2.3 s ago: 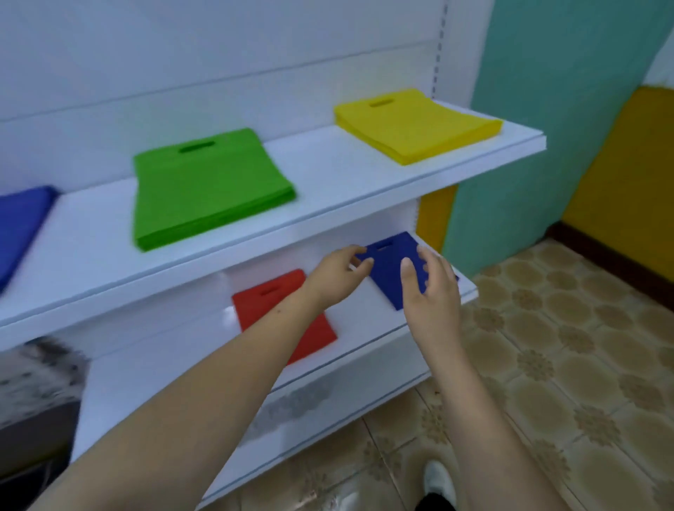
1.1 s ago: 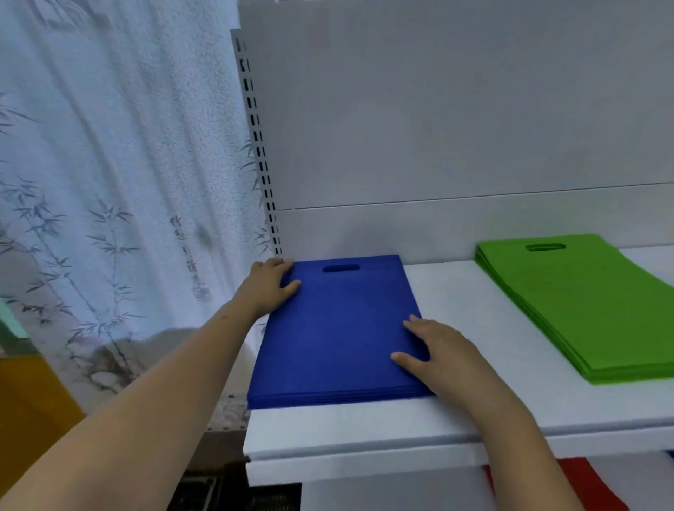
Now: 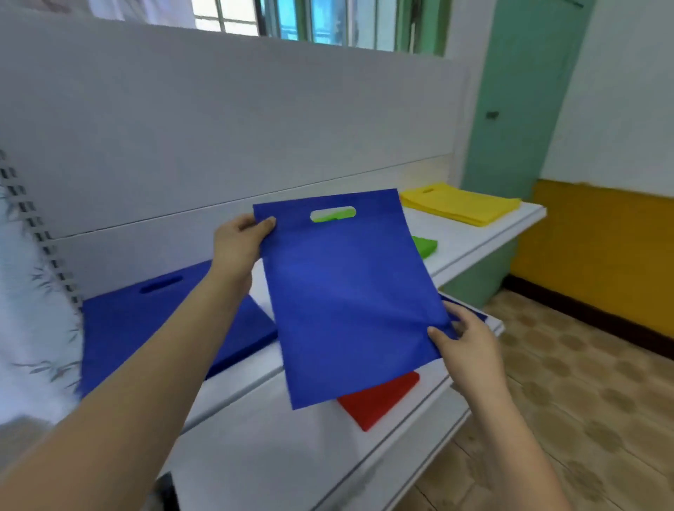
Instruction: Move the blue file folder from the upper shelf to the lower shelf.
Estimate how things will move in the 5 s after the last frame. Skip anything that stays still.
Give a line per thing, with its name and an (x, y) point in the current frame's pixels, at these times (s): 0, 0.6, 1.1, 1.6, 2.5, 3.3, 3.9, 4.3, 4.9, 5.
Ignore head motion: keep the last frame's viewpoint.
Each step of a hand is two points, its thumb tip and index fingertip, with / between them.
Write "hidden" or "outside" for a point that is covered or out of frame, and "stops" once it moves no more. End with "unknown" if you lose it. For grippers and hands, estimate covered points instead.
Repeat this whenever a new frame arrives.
blue flat bag with handle slot: (350, 295) (541, 341) (489, 325) (453, 315) (441, 315) (433, 313) stops
blue flat bag with handle slot: (158, 321) (158, 321) (158, 321) (158, 321) (158, 321) (158, 321) (158, 321) (158, 321) (177, 351) (181, 347)
left hand: (286, 226)/(287, 221) (498, 296)/(504, 305) (439, 300)/(435, 305) (416, 307)/(413, 307) (415, 313)/(402, 315) (509, 274)/(502, 276) (284, 325)/(265, 313) (136, 306)/(113, 298) (119, 308)/(106, 302) (119, 308)/(113, 306)
right hand: (441, 325)/(449, 302) (622, 335)/(613, 328) (552, 322)/(553, 327) (503, 316)/(500, 316) (482, 327)/(477, 313) (553, 262)/(538, 258) (420, 337)/(409, 313) (272, 310)/(267, 281) (236, 322)/(233, 294) (236, 319)/(234, 303)

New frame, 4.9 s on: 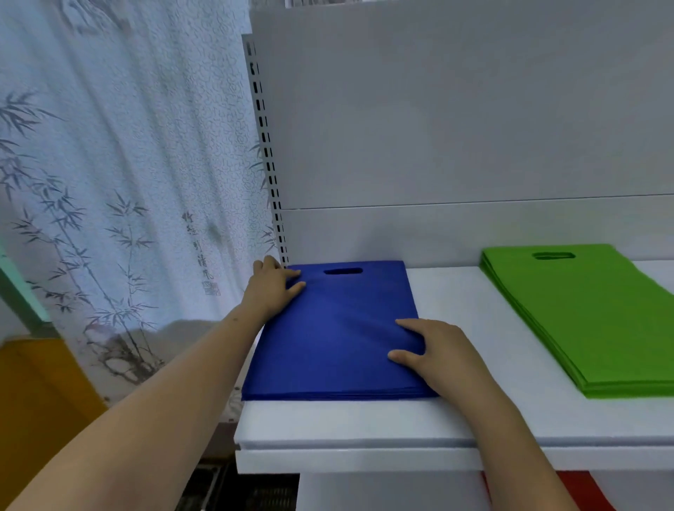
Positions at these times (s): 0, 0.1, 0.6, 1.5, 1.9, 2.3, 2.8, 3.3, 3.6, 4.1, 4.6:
blue flat bag with handle slot: (337, 329) (340, 327) (360, 313) outside outside outside outside outside outside outside outside
left hand: (303, 281)/(298, 271) (303, 281)/(300, 276) (290, 244)/(293, 240) outside outside outside (662, 418)/(649, 411) (659, 427)/(647, 432) (668, 436)/(670, 438) outside outside
right hand: (389, 348)/(397, 313) (390, 345)/(394, 324) (417, 347)/(417, 316) outside outside outside outside outside outside outside outside

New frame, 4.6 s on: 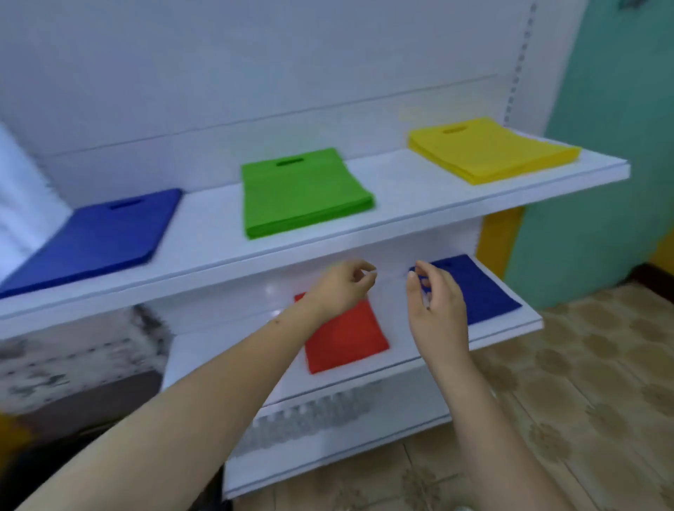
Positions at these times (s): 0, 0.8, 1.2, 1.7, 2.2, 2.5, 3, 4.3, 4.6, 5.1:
blue flat bag with handle slot: (100, 238) (100, 238) (100, 238) (89, 238) (75, 233) (92, 238) (252, 275) (467, 285) (462, 291) (459, 291)
left hand: (371, 272)/(372, 274) (34, 218)/(32, 208) (72, 212)/(68, 200) (58, 205)/(72, 203) (22, 189)/(26, 180) (45, 182)/(53, 181) (196, 201)/(191, 197) (416, 269)/(416, 270) (417, 268)/(416, 269) (420, 274)/(417, 275)
right hand: (411, 272)/(414, 262) (102, 239)/(119, 219) (115, 245)/(134, 220) (123, 237)/(126, 229) (118, 242)/(144, 219) (150, 261)/(149, 263) (340, 314)/(347, 313) (534, 303)/(529, 302) (527, 304)/(521, 301) (515, 300)/(514, 297)

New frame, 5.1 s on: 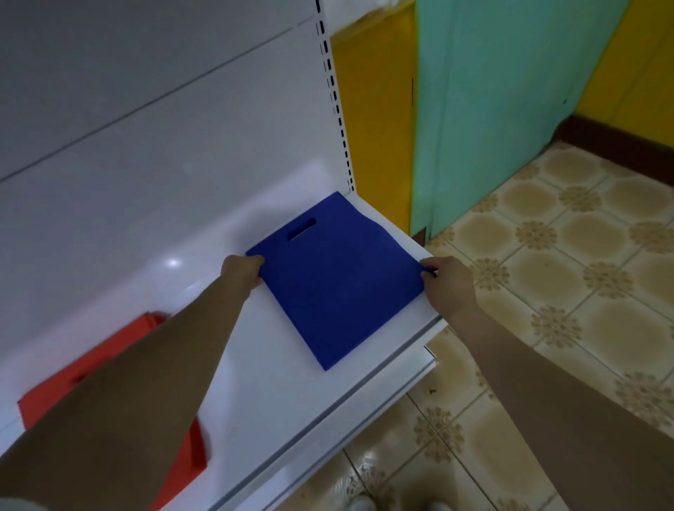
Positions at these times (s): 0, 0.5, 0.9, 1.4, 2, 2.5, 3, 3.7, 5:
blue flat bag with handle slot: outside outside outside outside outside outside hidden hidden (353, 309)
left hand: (264, 264)/(260, 267) (294, 273)/(270, 248) unknown
right hand: (429, 269)/(427, 259) (444, 313)/(467, 262) unknown

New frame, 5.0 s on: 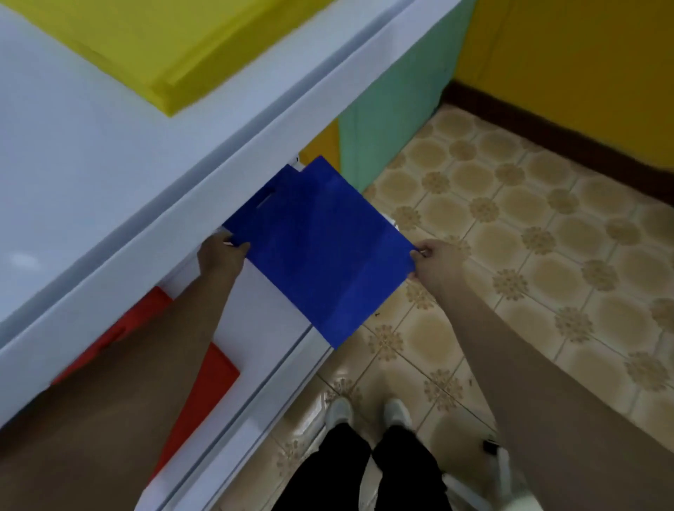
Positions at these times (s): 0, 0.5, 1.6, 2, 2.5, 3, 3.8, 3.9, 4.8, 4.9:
blue flat bag with handle slot: (324, 245) (303, 228) (298, 232) stops
left hand: (250, 244)/(237, 240) (239, 237)/(236, 236) (298, 227)/(273, 217) (328, 248)/(296, 215) unknown
right hand: (414, 249)/(409, 254) (375, 214)/(369, 214) (379, 212)/(386, 201) (413, 258)/(421, 196) unknown

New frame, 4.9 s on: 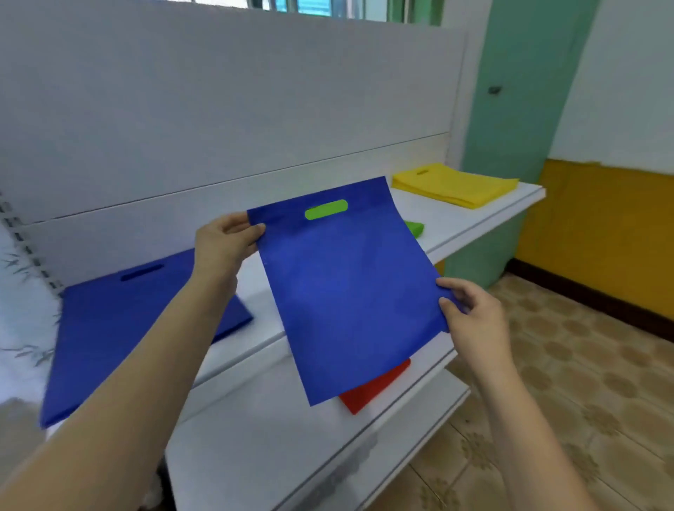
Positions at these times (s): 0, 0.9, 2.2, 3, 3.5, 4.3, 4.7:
blue flat bag with handle slot: (348, 287) (494, 298) (438, 299) stops
left hand: (262, 227)/(256, 217) (439, 286)/(432, 287) (407, 293)/(405, 296) (499, 256)/(483, 253) (349, 255)/(348, 251) (95, 294)/(76, 284) (98, 297)/(90, 293)
right hand: (444, 297)/(437, 279) (559, 300)/(557, 301) (480, 297)/(477, 295) (538, 239)/(533, 234) (439, 269)/(424, 255) (209, 297)/(208, 268) (209, 300)/(206, 284)

